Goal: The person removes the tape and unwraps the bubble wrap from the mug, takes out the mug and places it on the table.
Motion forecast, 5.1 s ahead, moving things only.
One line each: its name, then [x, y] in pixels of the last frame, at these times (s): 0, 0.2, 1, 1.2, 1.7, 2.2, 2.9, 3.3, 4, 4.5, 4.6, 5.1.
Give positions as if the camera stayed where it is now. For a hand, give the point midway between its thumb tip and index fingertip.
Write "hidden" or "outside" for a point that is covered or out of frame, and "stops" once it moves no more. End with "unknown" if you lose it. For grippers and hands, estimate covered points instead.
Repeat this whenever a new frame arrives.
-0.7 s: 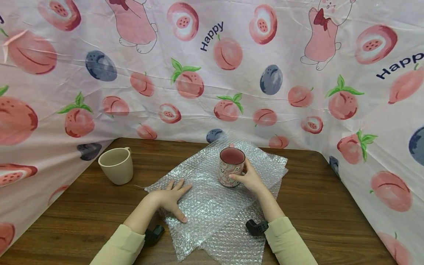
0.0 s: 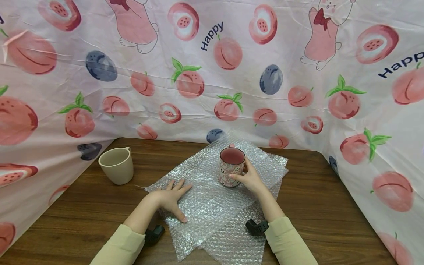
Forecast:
pink patterned mug: [231, 167] [231, 167] [232, 167] [232, 166] [234, 164] [242, 160] [254, 155] [263, 155] [277, 155] [287, 157] [290, 157] [302, 159]
right hand: [226, 164] [226, 164] [226, 164] [226, 164] [228, 162] [235, 158] [247, 153] [256, 152] [271, 153] [281, 153] [284, 154] [295, 157]

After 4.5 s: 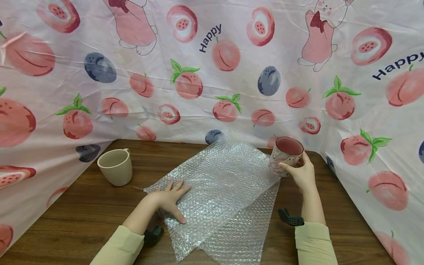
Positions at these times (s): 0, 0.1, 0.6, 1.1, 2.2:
pink patterned mug: [285, 157] [288, 158] [300, 159] [309, 164] [309, 171]
right hand: [279, 154] [282, 154] [293, 157] [302, 161] [305, 168]

